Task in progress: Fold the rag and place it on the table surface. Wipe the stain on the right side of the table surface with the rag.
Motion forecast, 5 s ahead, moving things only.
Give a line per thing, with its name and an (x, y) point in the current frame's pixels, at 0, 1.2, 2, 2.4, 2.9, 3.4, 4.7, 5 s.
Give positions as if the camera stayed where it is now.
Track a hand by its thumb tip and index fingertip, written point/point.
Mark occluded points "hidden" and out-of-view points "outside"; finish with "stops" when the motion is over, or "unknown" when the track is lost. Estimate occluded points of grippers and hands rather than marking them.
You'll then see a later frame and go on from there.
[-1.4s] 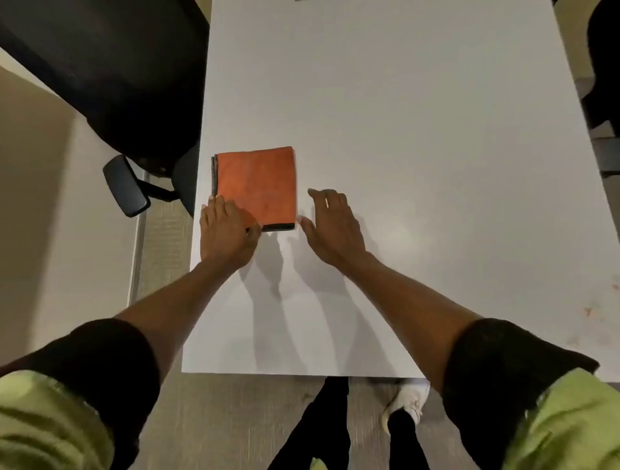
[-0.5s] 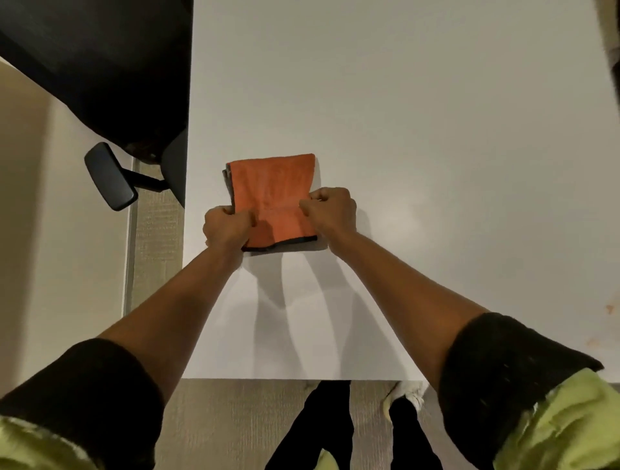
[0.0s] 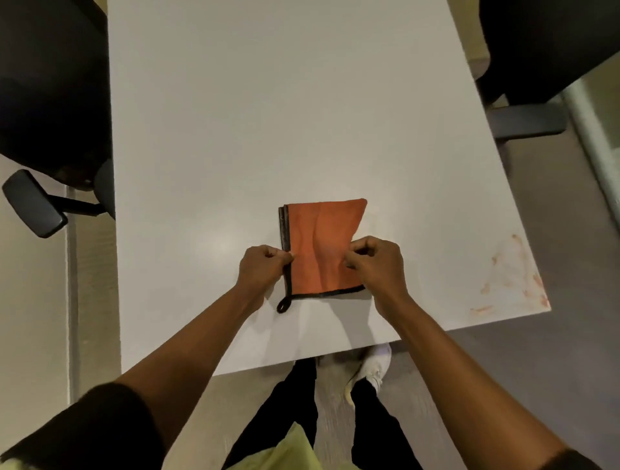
orange rag with black trim: (321, 248) (436, 290) (474, 330) (474, 325) (464, 309) (467, 305) (493, 268) (464, 298)
left hand: (292, 256)/(286, 263) (388, 277)/(388, 272) (399, 294)/(420, 296) (443, 298)/(436, 272) (444, 269)/(425, 233) (422, 260)/(432, 234) (420, 264)/(426, 232) (420, 261)/(426, 232)
right hand: (345, 255)/(341, 254) (479, 292)/(483, 284) (526, 321)/(529, 316) (509, 344)/(516, 334) (442, 324)/(452, 294) (437, 309)/(461, 284) (462, 275)/(495, 252) (441, 307)/(461, 287)

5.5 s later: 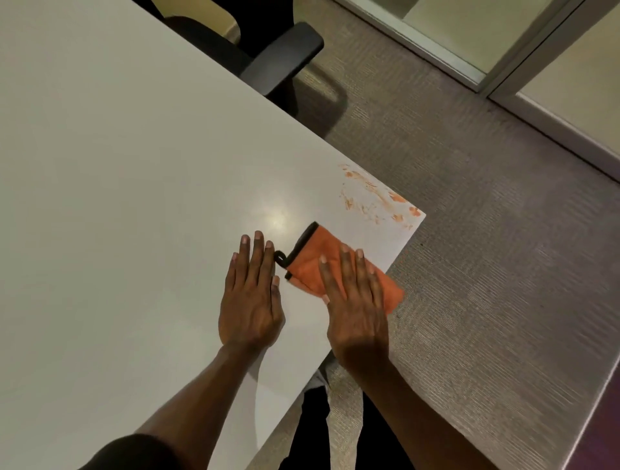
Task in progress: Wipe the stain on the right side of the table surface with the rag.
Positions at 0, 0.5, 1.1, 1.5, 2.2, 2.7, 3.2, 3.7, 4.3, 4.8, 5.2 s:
orange rag with black trim: (342, 270) (336, 254) (340, 250) (341, 214) (343, 254) (336, 231) (338, 204) (341, 188) (348, 169) (356, 248) (357, 182)
right hand: (334, 290)/(333, 254) (325, 271)/(328, 232) (338, 278)/(334, 230) (339, 239)/(335, 196) (349, 281)/(335, 235) (335, 259)/(328, 213) (338, 232)/(331, 190) (338, 216)/(335, 178) (345, 187)/(343, 155) (375, 272)/(350, 232) (361, 211)/(351, 173)

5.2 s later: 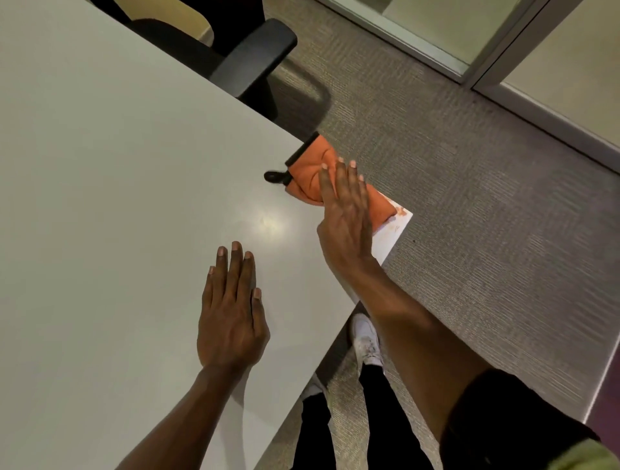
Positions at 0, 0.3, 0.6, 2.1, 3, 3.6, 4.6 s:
orange rag with black trim: (336, 183) (345, 285) (368, 210) (363, 197) (332, 239) (340, 170) (364, 206)
right hand: (342, 214)/(330, 174) (364, 306)/(339, 270) (378, 243)/(363, 192) (376, 226)/(352, 182) (351, 266)/(321, 232) (348, 194)/(334, 154) (373, 247)/(360, 197)

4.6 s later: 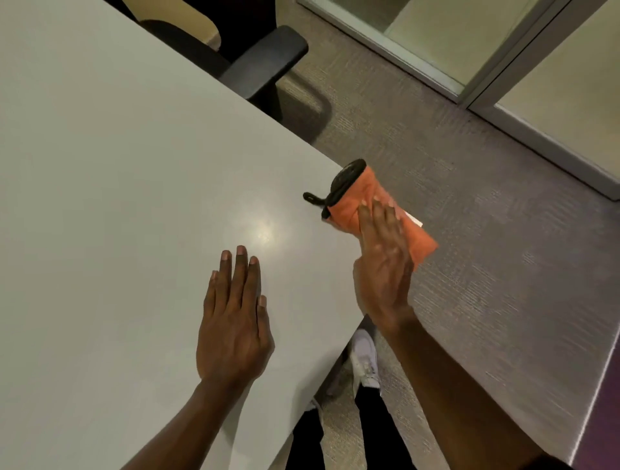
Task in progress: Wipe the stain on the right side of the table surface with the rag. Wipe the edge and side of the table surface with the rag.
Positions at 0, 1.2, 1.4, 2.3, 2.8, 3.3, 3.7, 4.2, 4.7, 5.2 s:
orange rag with black trim: (376, 213) (388, 199) (393, 223) (385, 265) (383, 275) (425, 259) (408, 281) (431, 262) (424, 262) (411, 260)
left hand: (258, 297)/(248, 257) (260, 294)/(251, 255) (264, 294)/(253, 256) (266, 294)/(249, 258) (296, 279)/(256, 260) (353, 283)/(329, 243) (361, 277)/(325, 242) (363, 278)/(324, 240) (360, 277)/(321, 241) (355, 277)/(322, 242)
right hand: (384, 255)/(371, 204) (369, 212)/(380, 179) (399, 254)/(384, 214) (381, 310)/(408, 270) (382, 316)/(394, 288) (414, 259)/(418, 260) (400, 276)/(399, 287) (424, 270)/(453, 256) (423, 275)/(432, 250) (406, 273)/(419, 252)

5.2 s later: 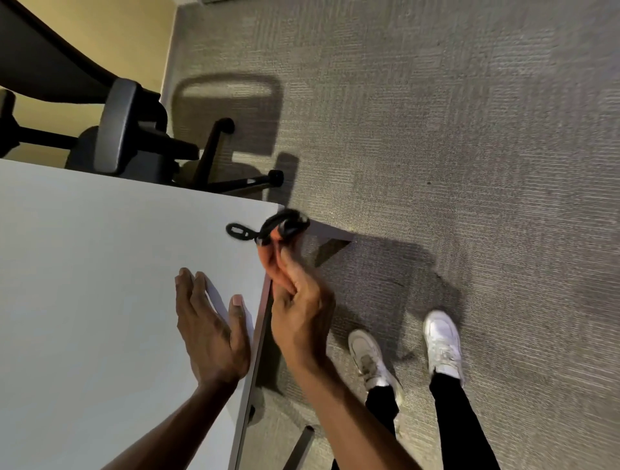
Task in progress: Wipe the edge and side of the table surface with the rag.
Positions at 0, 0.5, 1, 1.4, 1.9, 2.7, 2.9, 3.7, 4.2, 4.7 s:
orange rag with black trim: (280, 252) (278, 265) (280, 261) (336, 248) (335, 195) (280, 187) (280, 199) (240, 179) (267, 201) (186, 178)
left hand: (232, 296)/(196, 273) (231, 295)/(196, 273) (231, 296)/(196, 273) (230, 295)/(193, 270) (221, 255)/(202, 272) (220, 230)/(203, 265) (220, 229)/(205, 262) (215, 237)/(204, 256) (215, 247)/(207, 267) (213, 242)/(194, 264)
right hand: (282, 268)/(286, 238) (278, 279)/(282, 253) (278, 273)/(279, 250) (337, 246)/(338, 216) (339, 195)/(326, 170) (295, 185)/(275, 183) (299, 198)/(276, 188) (249, 170)/(236, 192) (301, 199)/(261, 197) (213, 179)/(181, 179)

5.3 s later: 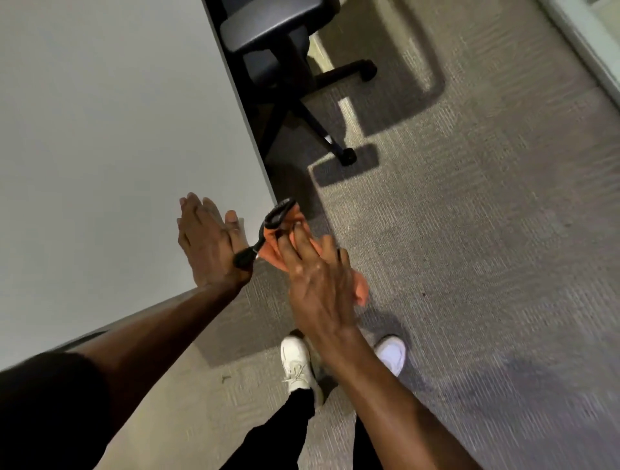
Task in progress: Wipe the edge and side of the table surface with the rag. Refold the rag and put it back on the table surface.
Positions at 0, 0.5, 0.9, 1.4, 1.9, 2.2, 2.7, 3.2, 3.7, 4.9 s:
orange rag with black trim: (302, 248) (280, 218) (285, 241) (236, 275) (123, 364) (73, 402) outside outside outside outside
left hand: (228, 214)/(205, 211) (216, 220)/(203, 204) (128, 271)/(109, 255) (118, 278)/(99, 256) (109, 296)/(102, 274) (33, 349)/(62, 348) outside outside outside outside
right hand: (298, 264)/(285, 238) (292, 235)/(280, 202) (283, 265)/(288, 227) (218, 286)/(240, 264) (121, 355)/(124, 329) (65, 400)/(73, 361) outside outside outside outside

